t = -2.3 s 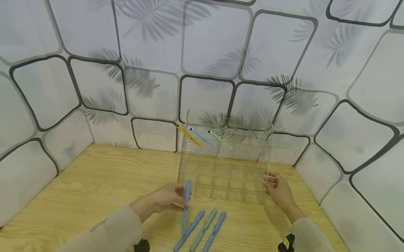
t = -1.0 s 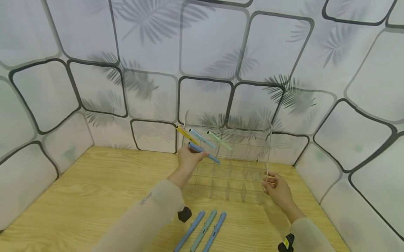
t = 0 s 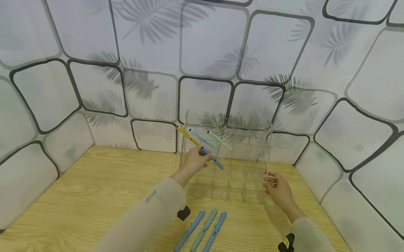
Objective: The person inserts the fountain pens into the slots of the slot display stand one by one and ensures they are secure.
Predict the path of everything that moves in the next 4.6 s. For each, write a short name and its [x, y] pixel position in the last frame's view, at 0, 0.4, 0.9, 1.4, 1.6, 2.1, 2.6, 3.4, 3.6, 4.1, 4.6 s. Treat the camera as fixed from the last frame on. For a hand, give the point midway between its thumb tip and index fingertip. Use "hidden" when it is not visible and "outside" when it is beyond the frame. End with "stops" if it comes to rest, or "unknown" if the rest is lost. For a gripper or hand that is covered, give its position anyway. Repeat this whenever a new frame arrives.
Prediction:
left hand: [211, 155] [211, 155] [209, 154] [209, 153] [210, 153] [211, 154] [210, 156] [200, 154] [192, 158] [181, 180] [187, 204]

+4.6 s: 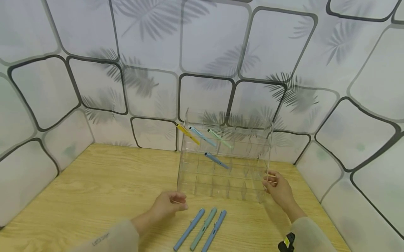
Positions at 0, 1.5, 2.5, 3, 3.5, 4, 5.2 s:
blue fountain pen: [189, 230] [187, 224] [191, 196] [188, 166] [186, 152] [189, 153] [198, 158]
left hand: [187, 203] [194, 218] [193, 192] [189, 163] [187, 150] [190, 151] [195, 155]

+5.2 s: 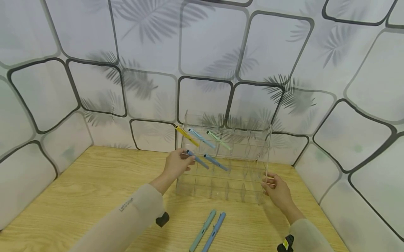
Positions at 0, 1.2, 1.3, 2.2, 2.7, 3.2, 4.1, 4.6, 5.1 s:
left hand: [194, 156] [190, 154] [191, 154] [191, 154] [184, 155] [172, 174] [192, 205] [203, 214] [208, 221]

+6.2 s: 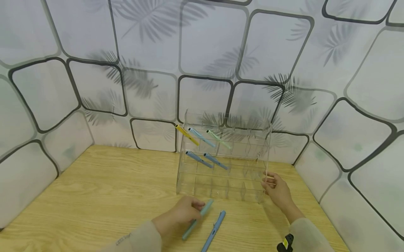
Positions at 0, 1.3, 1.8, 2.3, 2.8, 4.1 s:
gray-green fountain pen: [198, 220] [183, 187] [171, 162] [168, 150] [176, 152] [184, 157]
left hand: [203, 212] [184, 184] [172, 160] [169, 148] [177, 151] [180, 154]

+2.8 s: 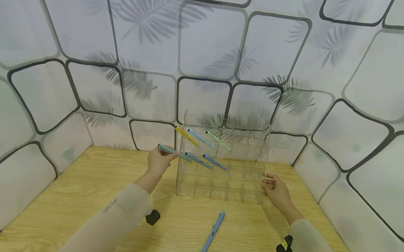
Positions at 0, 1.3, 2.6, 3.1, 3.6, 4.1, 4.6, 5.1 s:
gray-green fountain pen: [175, 153] [183, 158] stops
left hand: [176, 152] [180, 155] [177, 151] [177, 150] [177, 151] [177, 150] [166, 156] [172, 188]

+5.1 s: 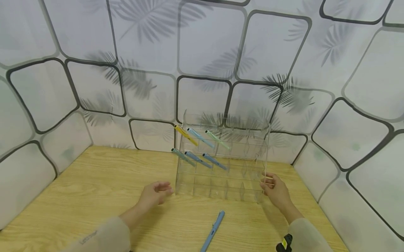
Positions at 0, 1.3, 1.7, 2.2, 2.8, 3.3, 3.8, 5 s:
blue fountain pen: [213, 232] [213, 232] [213, 232] [211, 232] [206, 230] [202, 219] [189, 192] [178, 171]
left hand: [171, 187] [217, 218] [219, 222] [217, 225] [212, 225] [206, 213] [192, 189] [180, 171]

